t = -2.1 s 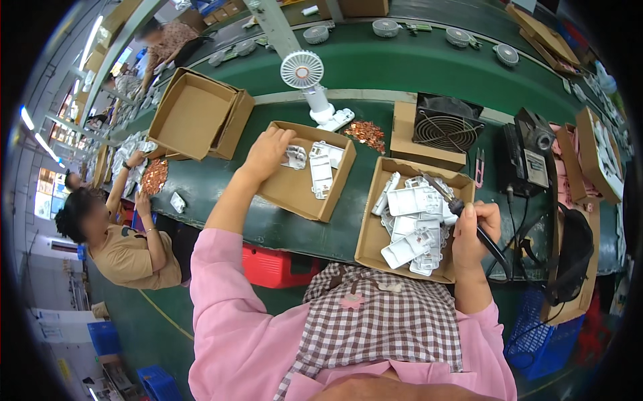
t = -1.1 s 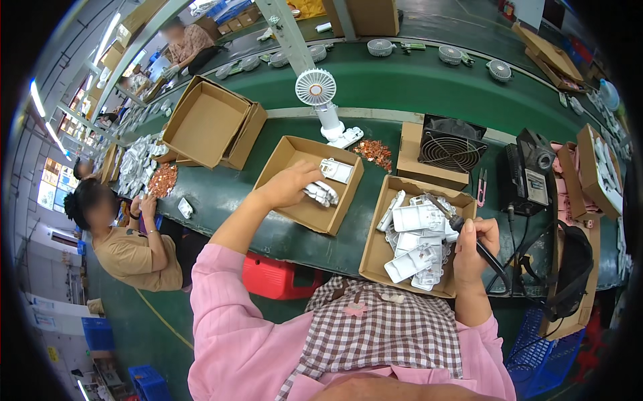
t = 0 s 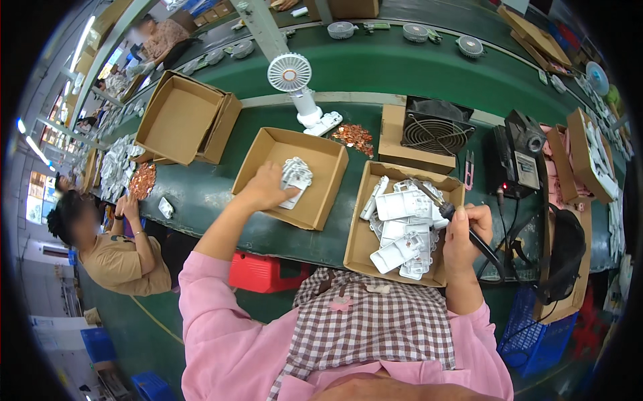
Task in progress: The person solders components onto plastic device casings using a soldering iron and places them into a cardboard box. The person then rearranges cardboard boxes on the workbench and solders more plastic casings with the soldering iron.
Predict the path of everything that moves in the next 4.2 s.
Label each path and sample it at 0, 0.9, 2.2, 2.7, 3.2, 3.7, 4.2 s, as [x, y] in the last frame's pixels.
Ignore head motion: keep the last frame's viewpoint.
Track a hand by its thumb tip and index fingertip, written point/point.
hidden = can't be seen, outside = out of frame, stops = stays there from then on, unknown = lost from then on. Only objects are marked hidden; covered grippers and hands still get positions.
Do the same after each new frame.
black soldering iron: [453, 216] [456, 218] [442, 216] [442, 216] [442, 216] [439, 214] [437, 214]
stack of white plastic casings: [293, 180] [293, 161] [383, 175] stops
left hand: [295, 191]/[278, 172] [288, 171]/[281, 143] [399, 191]/[390, 166] stops
right hand: [458, 210]/[462, 218] [462, 211]/[467, 220] [444, 212]/[449, 217] unknown

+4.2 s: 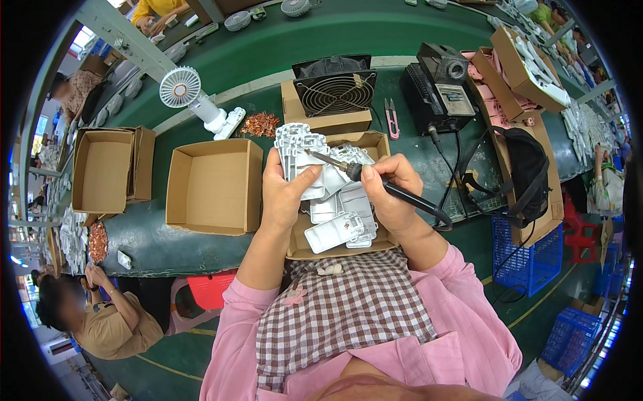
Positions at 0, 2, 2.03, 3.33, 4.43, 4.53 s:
left hand: [319, 167]/[302, 144] [302, 159]/[298, 147] stops

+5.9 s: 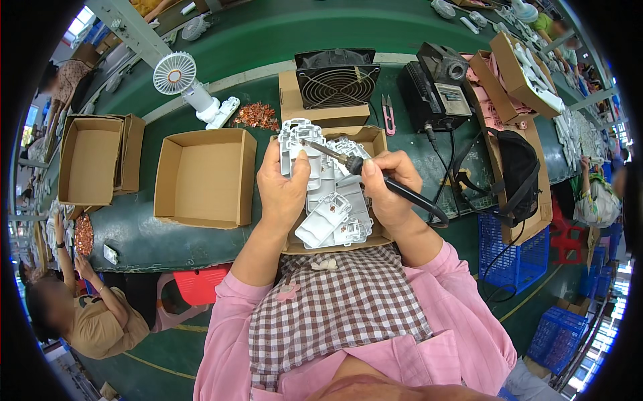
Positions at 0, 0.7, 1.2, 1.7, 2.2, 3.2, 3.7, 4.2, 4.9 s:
black soldering iron: [363, 168] [375, 172] [361, 172] [357, 171] [362, 172] [371, 169] [378, 161] [452, 143] [474, 94]
shallow cardboard box of white casings: [336, 190] [336, 190] [336, 190] [336, 190] [336, 190] [336, 190] [336, 190] [325, 183] [293, 172]
stack of white plastic casings: [291, 148] [277, 150] [294, 152] [296, 153] [297, 154] [288, 150] [300, 167] [290, 163] [290, 163]
right hand: [362, 167]/[370, 168] [377, 171]/[383, 168] [363, 168]/[371, 173] [360, 167]/[369, 172] [364, 167]/[371, 171] [372, 166]/[379, 169] [382, 156]/[386, 162] [460, 135]/[458, 146] [472, 88]/[471, 90]

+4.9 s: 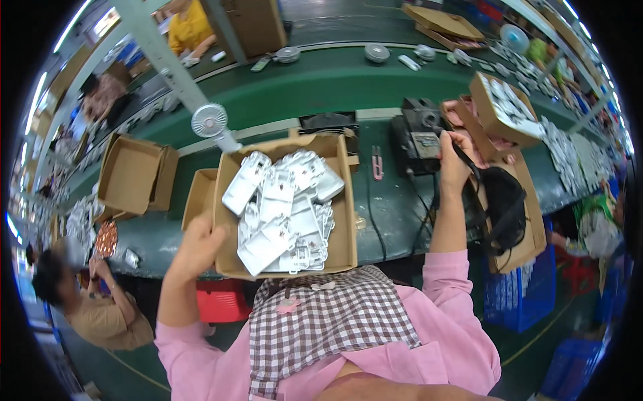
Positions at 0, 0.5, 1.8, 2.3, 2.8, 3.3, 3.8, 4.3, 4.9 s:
black soldering iron: [448, 139] [432, 125] stops
shallow cardboard box of white casings: [284, 208] [281, 56] [268, 83] stops
shallow brown cardboard box: [201, 198] [201, 198] [201, 198] [201, 198] [169, 249] [175, 253] [178, 260] [188, 261] [301, 243]
shallow cardboard box of white casings: hidden [96, 199] [96, 199] [96, 199] [96, 199] [104, 188] [85, 207] [102, 248] [167, 251]
left hand: [225, 228]/[230, 222] [231, 77]/[238, 86] [213, 138]/[218, 136] [126, 251]/[127, 246] [120, 233]/[113, 229] [114, 209]/[104, 202] [91, 218]/[83, 212] [125, 270]/[112, 256] [193, 284]/[183, 271]
right hand: [445, 133]/[445, 136] [430, 123]/[431, 120] [314, 247]/[309, 238] [249, 214]/[248, 194] [207, 236]/[200, 212] [207, 236]/[203, 221] [207, 239]/[203, 226] [212, 232]/[207, 223] [347, 228]/[344, 213]

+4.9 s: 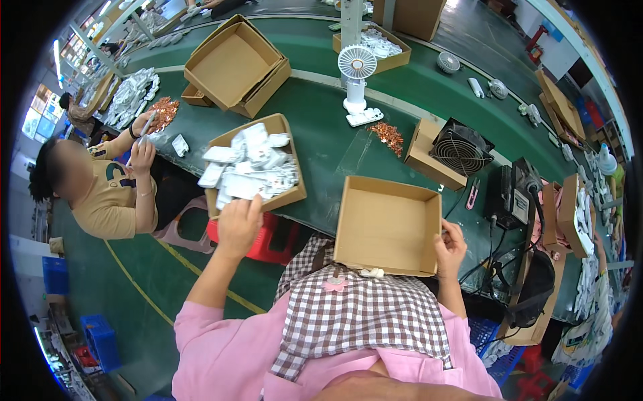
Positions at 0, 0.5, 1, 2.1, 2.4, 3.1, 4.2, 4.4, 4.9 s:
shallow brown cardboard box: [389, 227] [408, 220] [403, 220] [386, 204] stops
shallow cardboard box of white casings: [254, 167] [300, 145] stops
stack of white plastic casings: hidden hidden [262, 141] [246, 156] [242, 155] [249, 169] [256, 164] [255, 162] [251, 151]
left hand: [258, 213]/[259, 196] [330, 182]/[334, 158] [258, 147]/[268, 128] [250, 155]/[253, 150] [246, 155]/[250, 147] [253, 168]/[255, 162] [258, 164]/[256, 157] [257, 163]/[255, 156] [254, 155]/[257, 144]
right hand: [436, 236]/[440, 221] [450, 233]/[459, 216] [455, 227]/[454, 216] [309, 130]/[315, 115] [315, 123]/[315, 106] [310, 119]/[287, 109] [260, 157]/[273, 147] [261, 155]/[272, 141] [259, 143]/[266, 126]

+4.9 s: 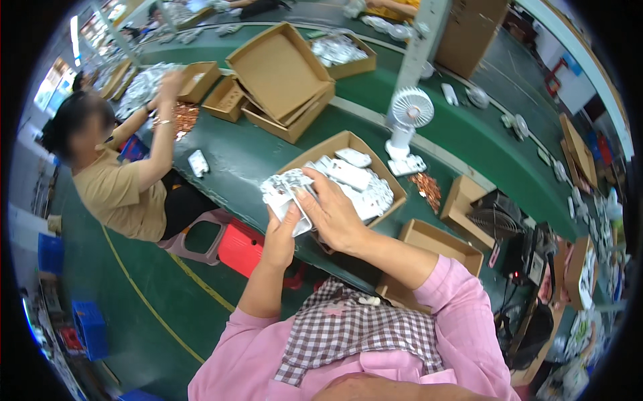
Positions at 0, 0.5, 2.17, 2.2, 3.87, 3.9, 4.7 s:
black soldering iron: [544, 248] [544, 248] [544, 248] [544, 248] [550, 258] [550, 257] [513, 257]
shallow brown cardboard box: [430, 263] [430, 263] [438, 276] [437, 275] [448, 282] stops
stack of white plastic casings: [288, 198] [320, 206] [270, 173] [270, 177] [426, 229] [427, 230] [428, 201]
left hand: [292, 204]/[292, 186] [322, 209]/[334, 192] [271, 191]/[280, 154] [268, 192]/[279, 154] [433, 247]/[430, 219] [434, 248]/[430, 219] [435, 220]/[428, 191]
right hand: [302, 195]/[308, 171] [358, 201]/[359, 181] [483, 261]/[480, 256] [485, 266]/[482, 260] [547, 267]/[551, 268] [551, 265]/[553, 266] [508, 261]/[513, 255]

